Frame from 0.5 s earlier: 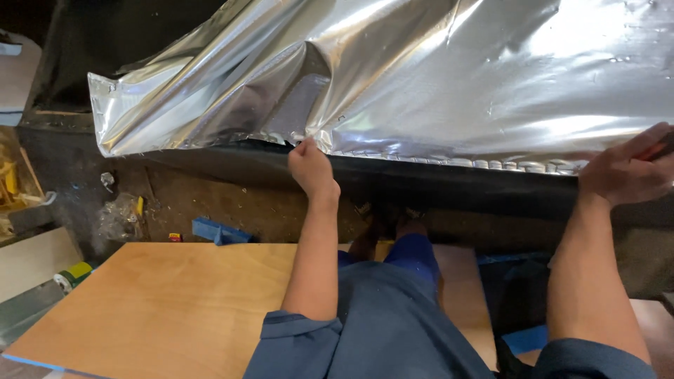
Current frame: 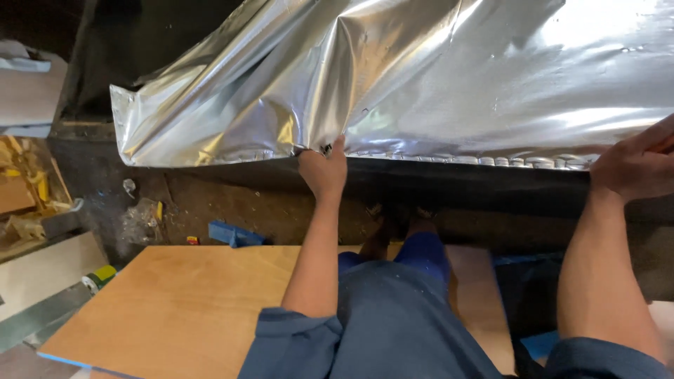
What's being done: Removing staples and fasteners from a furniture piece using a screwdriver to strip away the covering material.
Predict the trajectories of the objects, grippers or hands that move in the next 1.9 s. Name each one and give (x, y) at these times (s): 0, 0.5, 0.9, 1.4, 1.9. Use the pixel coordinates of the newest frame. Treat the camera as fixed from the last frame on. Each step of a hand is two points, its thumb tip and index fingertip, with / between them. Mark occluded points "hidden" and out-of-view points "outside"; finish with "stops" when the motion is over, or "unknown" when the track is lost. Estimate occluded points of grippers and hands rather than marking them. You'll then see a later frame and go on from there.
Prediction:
silver foil covering sheet: (421, 76) (434, 79) (438, 75) (428, 77) (426, 73)
screwdriver with black and orange handle: (666, 143) outside outside outside outside
left hand: (338, 135)/(331, 150) (334, 140)/(324, 174) (349, 149)/(339, 145) (353, 150)/(344, 161) (357, 148)/(341, 126)
right hand: outside/(651, 153) outside/(665, 137) outside/(653, 153) outside outside

